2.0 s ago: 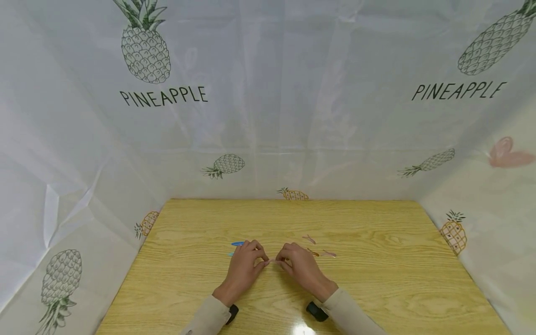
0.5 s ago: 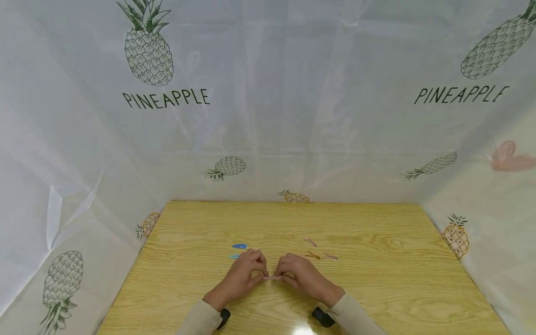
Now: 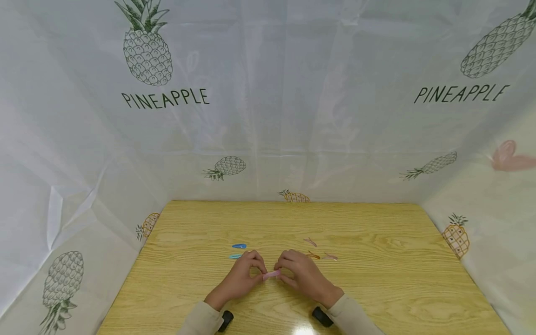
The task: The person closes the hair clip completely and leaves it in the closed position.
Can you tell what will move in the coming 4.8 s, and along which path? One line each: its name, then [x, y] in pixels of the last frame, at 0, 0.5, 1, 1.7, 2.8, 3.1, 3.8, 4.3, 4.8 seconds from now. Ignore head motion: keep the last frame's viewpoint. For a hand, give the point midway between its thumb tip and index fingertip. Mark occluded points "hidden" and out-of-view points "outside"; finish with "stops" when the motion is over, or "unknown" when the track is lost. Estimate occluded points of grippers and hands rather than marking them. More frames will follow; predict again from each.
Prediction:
pink snap hair clip: [271, 274] [271, 268] [268, 266] [263, 253] [256, 246] stops
left hand: [270, 282] [267, 275] [264, 274] [259, 260] [254, 251] [255, 251] [256, 252] [261, 252] [280, 261]
right hand: [277, 281] [275, 274] [273, 272] [268, 259] [260, 250] [259, 250] [260, 250] [264, 251] [282, 252]

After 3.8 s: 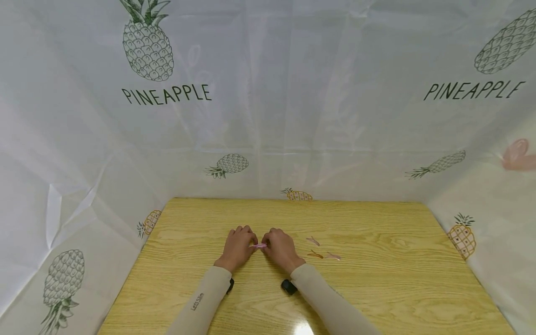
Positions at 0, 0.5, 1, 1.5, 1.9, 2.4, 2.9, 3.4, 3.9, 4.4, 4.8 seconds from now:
orange snap hair clip: [316, 255] [316, 255] [316, 255] [316, 255] [316, 255] [316, 255] [317, 255] [315, 258] [305, 258] [295, 262] [288, 266]
left hand: [258, 251] [263, 252] [283, 260] [294, 263] [302, 263] [309, 263] [314, 263] [313, 265] [304, 261] [293, 268] [286, 273]
right hand: [262, 249] [267, 250] [285, 251] [309, 256] [320, 260] [326, 263] [325, 265] [323, 265] [314, 268] [301, 269] [295, 273]

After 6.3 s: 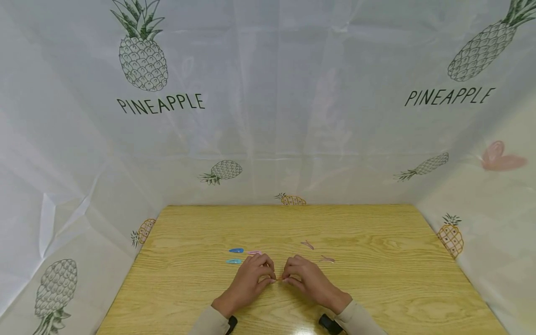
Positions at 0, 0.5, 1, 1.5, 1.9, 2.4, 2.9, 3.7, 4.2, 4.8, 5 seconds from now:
orange snap hair clip: [279, 280] [279, 282] [278, 280] [275, 281] [273, 280] [267, 275] [258, 269] [251, 263] [250, 262] hidden hidden
left hand: [276, 288] [276, 290] [274, 289] [271, 290] [270, 287] [262, 282] [254, 275] [249, 268] [249, 267] [258, 266] [269, 266]
right hand: [284, 287] [283, 291] [281, 288] [279, 289] [277, 287] [271, 280] [263, 273] [256, 267] [255, 266] [261, 264] [270, 262]

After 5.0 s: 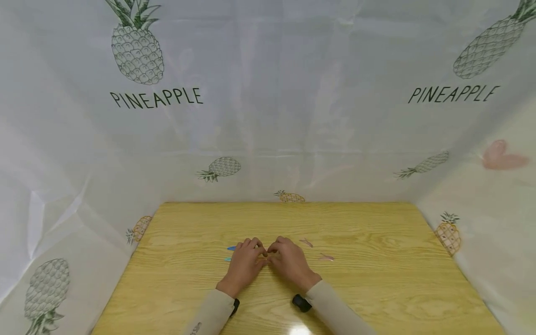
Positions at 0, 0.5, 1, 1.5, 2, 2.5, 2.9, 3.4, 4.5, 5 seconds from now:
pink snap hair clip: [307, 243] [307, 243] [307, 243] [307, 243] [308, 242] [307, 243] [305, 246] [294, 252] [283, 264] [283, 268]
left hand: [268, 264] [286, 258] [295, 254] [301, 250] [303, 247] [305, 249] [301, 252] [292, 257] [281, 268] [279, 273]
right hand: [269, 260] [295, 254] [312, 249] [317, 249] [315, 249] [314, 248] [312, 252] [303, 261] [289, 270] [287, 274]

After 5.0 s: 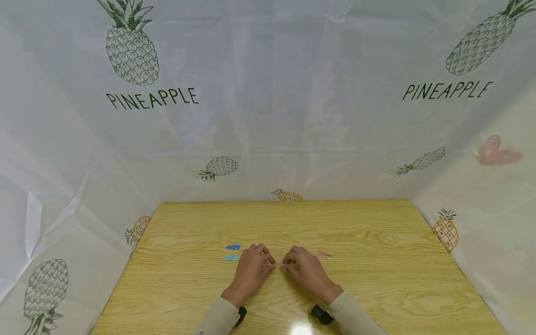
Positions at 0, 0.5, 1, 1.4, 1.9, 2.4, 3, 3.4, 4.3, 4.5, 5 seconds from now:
pink snap hair clip: [281, 266] [279, 270] [279, 273] [278, 275] [278, 277] [278, 278] [278, 279] [279, 280] stops
left hand: [277, 271] [275, 277] [275, 280] [275, 282] [274, 283] [275, 285] [275, 286] [275, 287] stops
right hand: [285, 272] [283, 276] [283, 279] [283, 281] [282, 283] [283, 285] [283, 286] stops

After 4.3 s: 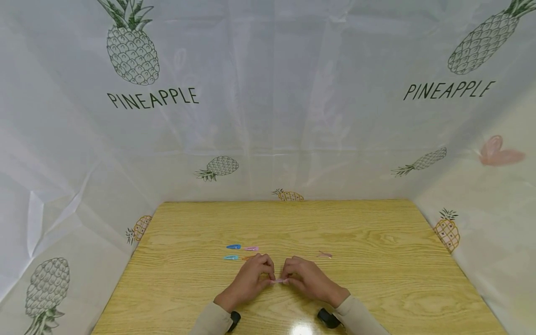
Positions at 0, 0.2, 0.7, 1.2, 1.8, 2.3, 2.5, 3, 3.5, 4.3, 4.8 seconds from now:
pink snap hair clip: [279, 281] [279, 281] [279, 283] [278, 283] [279, 284] [279, 285] [279, 286] [278, 282] [279, 277] [282, 265] [278, 254]
left hand: [276, 289] [276, 290] [275, 291] [275, 292] [275, 293] [276, 294] [276, 294] [277, 291] [278, 284] [281, 271] [275, 259]
right hand: [284, 288] [284, 288] [284, 290] [284, 290] [283, 292] [283, 293] [282, 294] [281, 290] [283, 283] [287, 271] [282, 259]

